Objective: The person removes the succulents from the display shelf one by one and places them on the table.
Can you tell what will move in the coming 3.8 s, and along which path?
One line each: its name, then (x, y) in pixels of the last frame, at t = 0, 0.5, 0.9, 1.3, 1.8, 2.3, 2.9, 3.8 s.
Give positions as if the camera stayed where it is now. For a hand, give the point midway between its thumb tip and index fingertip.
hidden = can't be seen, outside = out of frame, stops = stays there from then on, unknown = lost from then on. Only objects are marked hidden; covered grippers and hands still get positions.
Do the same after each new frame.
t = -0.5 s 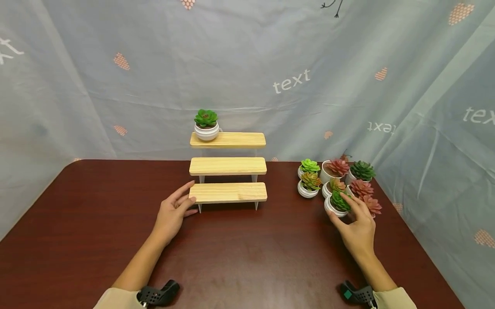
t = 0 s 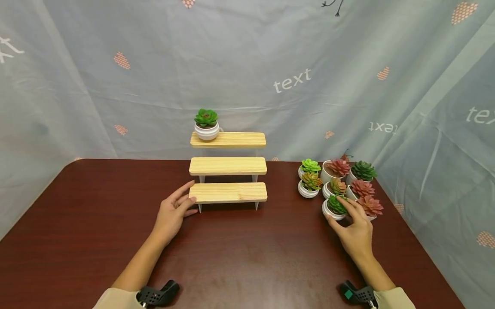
right hand: (320, 205) (322, 206) (322, 206) (331, 195) (286, 142) (221, 116) (198, 114) (191, 123)

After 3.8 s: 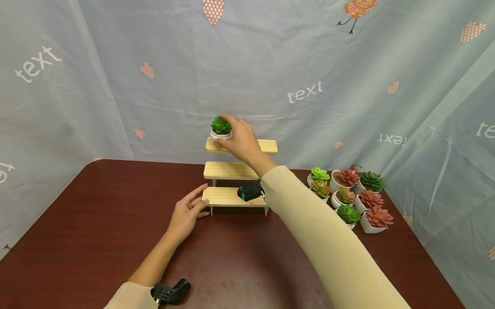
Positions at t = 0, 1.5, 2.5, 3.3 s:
green succulent with reddish center in ribbed white pot: (221, 130) (301, 191) (314, 211) (315, 211)
right hand: (207, 129) (289, 189) (301, 206) (304, 207)

